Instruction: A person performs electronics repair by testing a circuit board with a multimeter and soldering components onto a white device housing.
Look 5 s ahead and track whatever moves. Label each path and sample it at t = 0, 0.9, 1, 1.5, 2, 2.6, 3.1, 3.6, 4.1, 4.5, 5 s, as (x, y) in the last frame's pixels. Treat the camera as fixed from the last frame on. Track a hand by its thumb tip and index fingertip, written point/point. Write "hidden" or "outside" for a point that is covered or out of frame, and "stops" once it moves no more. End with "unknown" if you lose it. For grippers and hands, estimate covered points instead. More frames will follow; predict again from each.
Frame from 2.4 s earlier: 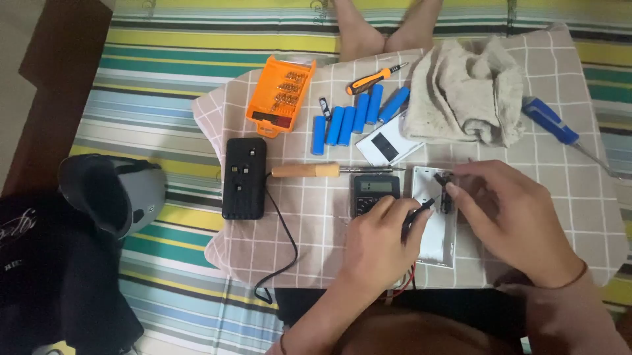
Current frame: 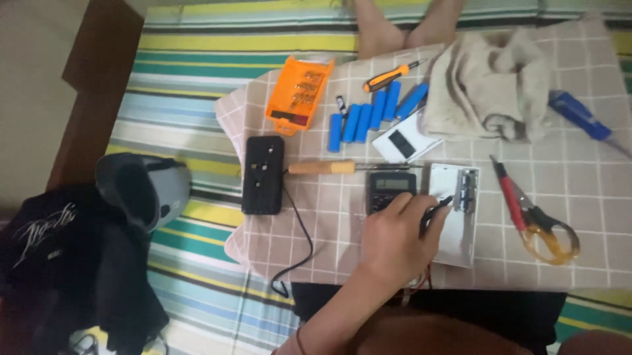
red multimeter probe: (509, 194) (546, 164) (559, 162) (516, 174) (513, 177) (514, 179) (514, 178) (512, 180) (515, 176) (520, 173) (521, 170)
black multimeter probe: (434, 210) (434, 208) (438, 211) (440, 213) (442, 213) (441, 212) (441, 212) (441, 213) (441, 212) (441, 213) (447, 229)
white device housing with circuit board: (452, 214) (452, 214) (452, 214) (452, 214) (452, 214) (452, 214) (452, 214) (452, 214) (452, 214) (459, 203) (459, 201)
left hand: (446, 208)/(437, 205) (447, 207)/(436, 202) (450, 209)/(439, 203) (454, 211)/(444, 209) (455, 211)/(444, 208) (453, 210)/(443, 207) (453, 210)/(443, 207) (453, 210)/(443, 208) (454, 210)/(444, 207) (454, 211)/(444, 208) (463, 224)/(449, 226)

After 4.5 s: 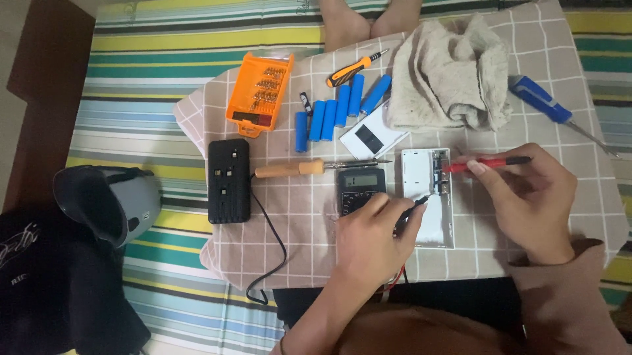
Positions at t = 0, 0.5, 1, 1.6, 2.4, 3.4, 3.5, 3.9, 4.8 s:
red multimeter probe: (484, 165) (485, 161) (484, 160) (511, 154) (492, 138) (489, 146) (497, 140) (514, 152) (479, 158)
black multimeter probe: (411, 210) (417, 226) (419, 240) (418, 237) (419, 234) (419, 218) (422, 221) (432, 198) (426, 200)
left hand: (423, 207)/(413, 204) (432, 219)/(420, 223) (433, 233)/(424, 236) (433, 230)/(425, 233) (435, 230)/(424, 231) (441, 215)/(420, 206) (443, 222)/(416, 207) (441, 200)/(427, 200) (434, 200)/(421, 203)
right hand: (471, 164)/(489, 169) (473, 160)/(494, 167) (474, 157)/(491, 165) (505, 144)/(509, 153) (446, 153)/(445, 142) (444, 153)/(445, 140) (458, 142)/(453, 142) (533, 128)/(486, 164) (472, 142)/(468, 174)

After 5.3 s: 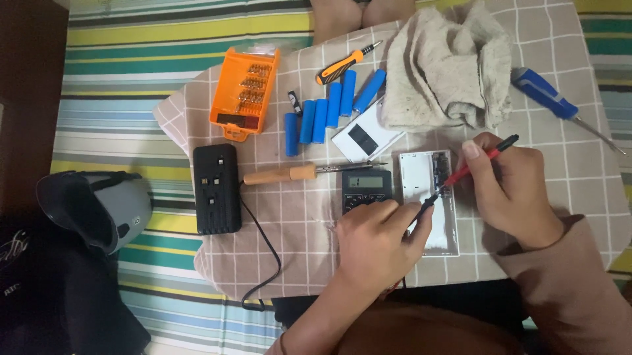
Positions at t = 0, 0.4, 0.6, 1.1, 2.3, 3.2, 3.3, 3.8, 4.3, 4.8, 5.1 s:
red multimeter probe: (480, 162) (478, 162) (479, 161) (479, 161) (493, 135) (500, 126) (495, 125) (464, 142) (457, 149) (393, 182) (396, 172)
black multimeter probe: (423, 209) (422, 210) (422, 208) (422, 209) (382, 187) (404, 199) (402, 196) (397, 198) (407, 197) stops
wooden-handled soldering iron: (299, 173) (299, 173) (299, 173) (299, 173) (299, 173) (299, 173) (299, 173) (299, 173) (299, 172) (293, 154) (326, 167)
left hand: (430, 208)/(421, 204) (429, 207)/(421, 204) (429, 206)/(422, 204) (430, 208)/(421, 205) (386, 207)/(383, 188) (413, 207)/(415, 195) (410, 206)/(414, 194) (402, 205)/(410, 198) (324, 186)/(337, 167) (300, 165)/(304, 146) (340, 176)/(324, 153)
right hand: (470, 145)/(468, 177) (468, 145)/(472, 181) (469, 144)/(469, 178) (468, 144)/(471, 178) (482, 135)/(468, 124) (482, 132)/(482, 135) (478, 136)/(484, 127) (443, 160)/(455, 157) (435, 177)/(455, 133) (386, 200)/(402, 171) (391, 206)/(424, 159)

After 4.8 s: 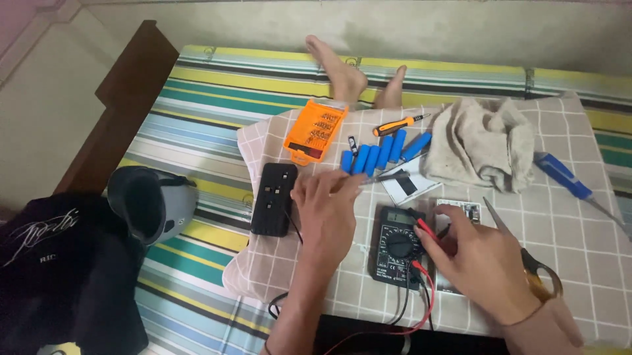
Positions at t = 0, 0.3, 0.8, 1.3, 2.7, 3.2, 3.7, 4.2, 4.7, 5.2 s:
wooden-handled soldering iron: (346, 183) (378, 193) (548, 276) (620, 271) (580, 245) (578, 252) stops
left hand: (354, 190)/(363, 175) (394, 197)/(388, 174) (511, 299)/(511, 247) (481, 270)/(479, 240) (482, 269)/(472, 241) stops
right hand: (422, 236)/(439, 213) (428, 239)/(461, 203) (516, 262)/(539, 248) (597, 247)/(541, 240) (538, 218)/(508, 237) (540, 224)/(504, 237) (541, 227)/(506, 238) stops

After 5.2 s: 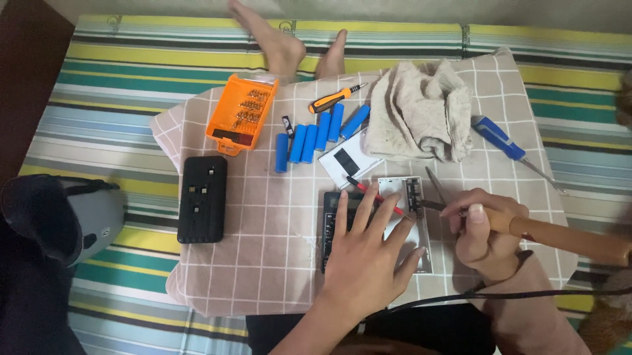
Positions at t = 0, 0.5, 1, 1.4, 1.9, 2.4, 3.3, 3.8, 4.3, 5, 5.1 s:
wooden-handled soldering iron: (511, 224) (509, 225) (511, 226) (504, 224) (507, 218) (505, 219) (506, 214) (509, 206) (509, 201) (517, 191) (517, 191)
left hand: (423, 250)/(411, 224) (423, 249)/(412, 224) (422, 247)/(405, 189) (423, 247)/(408, 199) (421, 246)/(411, 215) stops
right hand: (474, 203)/(444, 212) (473, 203)/(443, 213) (476, 204)/(446, 209) (468, 203)/(439, 204) (471, 197)/(440, 203) (470, 199)/(440, 204) (472, 197)/(442, 207) (479, 189)/(444, 209) (482, 181)/(445, 202) (486, 173)/(451, 192) (488, 172)/(452, 189)

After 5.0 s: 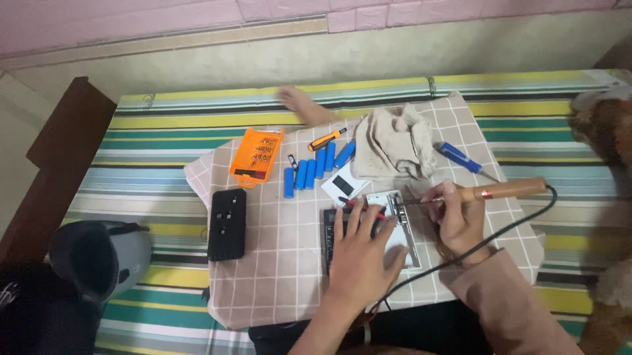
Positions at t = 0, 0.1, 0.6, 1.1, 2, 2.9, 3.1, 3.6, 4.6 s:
wooden-handled soldering iron: (474, 193) (475, 193) (465, 198) (467, 204) (469, 205) (469, 204) (467, 203) (475, 208) (474, 206)
white device housing with circuit board: (394, 230) (392, 229) (386, 220) (390, 214) stops
left hand: (405, 248)/(396, 219) (405, 246)/(394, 218) (400, 243)/(389, 209) (403, 237)/(391, 204) (406, 250)/(389, 202) (407, 249)/(394, 205) stops

